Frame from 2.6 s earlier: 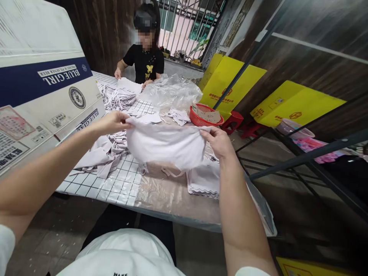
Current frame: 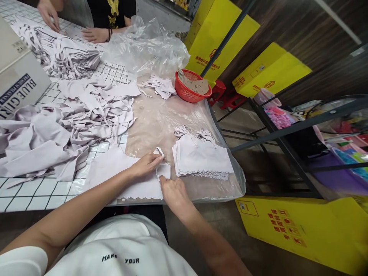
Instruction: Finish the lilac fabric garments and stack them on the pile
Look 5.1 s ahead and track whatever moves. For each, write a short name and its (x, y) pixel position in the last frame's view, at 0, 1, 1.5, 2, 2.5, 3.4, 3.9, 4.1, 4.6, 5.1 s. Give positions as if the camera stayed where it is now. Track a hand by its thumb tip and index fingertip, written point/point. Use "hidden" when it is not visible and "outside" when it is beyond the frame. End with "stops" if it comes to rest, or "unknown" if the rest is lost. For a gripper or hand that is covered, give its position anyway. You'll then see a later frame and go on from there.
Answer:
lilac scalloped camisole: (130, 179) (134, 180) (136, 182) (135, 185) (133, 188) stops
right hand: (165, 183)/(161, 183) (154, 168)/(157, 171) (158, 156)/(159, 160) (153, 157)/(153, 159) (150, 162)/(151, 165) (151, 163)/(151, 167) stops

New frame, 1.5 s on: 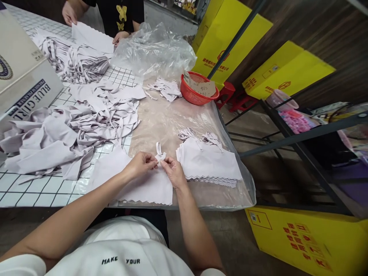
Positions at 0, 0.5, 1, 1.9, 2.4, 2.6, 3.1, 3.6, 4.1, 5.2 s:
lilac scalloped camisole: (137, 185) (136, 188) (134, 191) stops
left hand: (159, 162)/(157, 166) (152, 162)/(152, 165) (151, 172)/(150, 169) (152, 171)/(150, 173) stops
right hand: (160, 159)/(161, 164) (155, 160)/(155, 162) (152, 165)/(153, 168) stops

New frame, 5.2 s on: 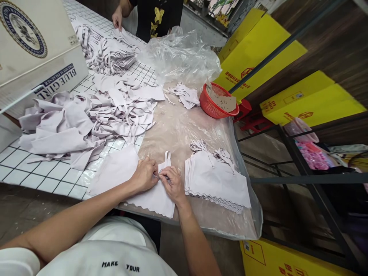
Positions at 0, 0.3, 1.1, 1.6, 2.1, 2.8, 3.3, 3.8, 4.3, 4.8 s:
lilac scalloped camisole: (135, 194) (136, 194) (135, 194) (135, 195) (138, 191) (139, 189) (139, 188) (139, 190) (132, 180) (129, 180)
left hand: (156, 177)/(155, 178) (156, 177)/(155, 178) (156, 177)/(156, 178) (156, 177)/(157, 178) (159, 168)/(159, 173) (166, 167)/(166, 167) (162, 165)/(161, 168) (158, 174)/(158, 171) (157, 176)/(157, 180) (158, 177)/(157, 180)
right hand: (159, 174)/(158, 177) (160, 174)/(159, 177) (159, 174)/(159, 178) (160, 174)/(160, 177) (170, 167)/(167, 171) (168, 167)/(166, 168) (164, 166)/(162, 165) (167, 169)/(165, 171) (166, 175)/(163, 178) (164, 177)/(160, 179)

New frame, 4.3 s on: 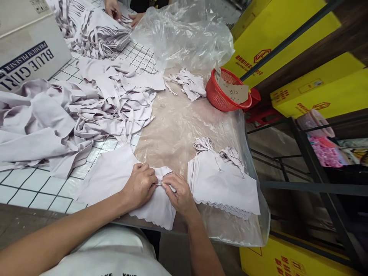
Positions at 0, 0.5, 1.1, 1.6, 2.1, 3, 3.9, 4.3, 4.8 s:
lilac scalloped camisole: (125, 188) (122, 187) (121, 186) (122, 186) (130, 199) (142, 196) (128, 186) (132, 180) (124, 190)
left hand: (155, 181)/(155, 186) (156, 182)/(155, 186) (154, 184)/(155, 187) (154, 185)/(154, 188) (158, 184)/(158, 184) (158, 180)/(163, 169) (128, 163)/(136, 152) (127, 162)/(136, 151) (126, 162)/(135, 149)
right hand: (164, 182)/(161, 185) (163, 185)/(158, 186) (164, 186)/(157, 186) (166, 187)/(160, 190) (163, 177)/(165, 183) (172, 147)/(172, 139) (122, 128)/(128, 136) (112, 216)/(104, 199) (124, 203)/(127, 186)

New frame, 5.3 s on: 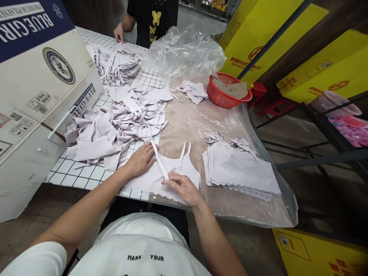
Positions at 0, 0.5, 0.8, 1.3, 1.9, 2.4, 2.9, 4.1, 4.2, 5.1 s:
lilac scalloped camisole: (158, 178) (163, 180) (162, 178) (157, 177) (157, 173) (161, 178) (163, 180) (162, 181) (162, 181) (166, 178)
left hand: (154, 158)/(158, 148) (160, 162)/(160, 164) (156, 158)/(155, 162) (146, 154)/(146, 159) (143, 162)/(142, 158) (151, 165)/(150, 164) (152, 164)/(150, 167) (154, 164)/(152, 167) (155, 164)/(153, 167) (137, 165)/(134, 162)
right hand: (163, 181)/(162, 185) (162, 159)/(156, 159) (161, 152)/(157, 155) (146, 154)/(147, 155) (149, 149)/(152, 152) (156, 156)/(158, 159) (152, 160)/(154, 163) (154, 163)/(156, 166) (156, 161)/(156, 165) (187, 172)/(187, 175)

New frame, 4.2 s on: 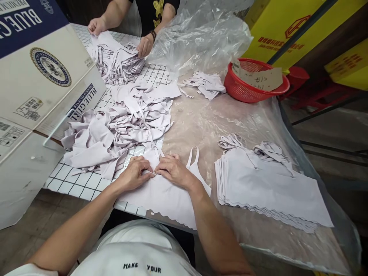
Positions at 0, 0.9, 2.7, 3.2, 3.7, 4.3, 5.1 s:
lilac scalloped camisole: (161, 194) (165, 194) (303, 162) (312, 211) (294, 207) (275, 194) (274, 192)
left hand: (154, 173)/(152, 176) (133, 175)/(130, 171) (249, 139)/(247, 136) (279, 215)/(251, 195) (243, 198)/(234, 194) (253, 195)/(255, 178) (124, 157)/(127, 161)
right hand: (155, 171)/(156, 175) (191, 188)/(191, 191) unknown

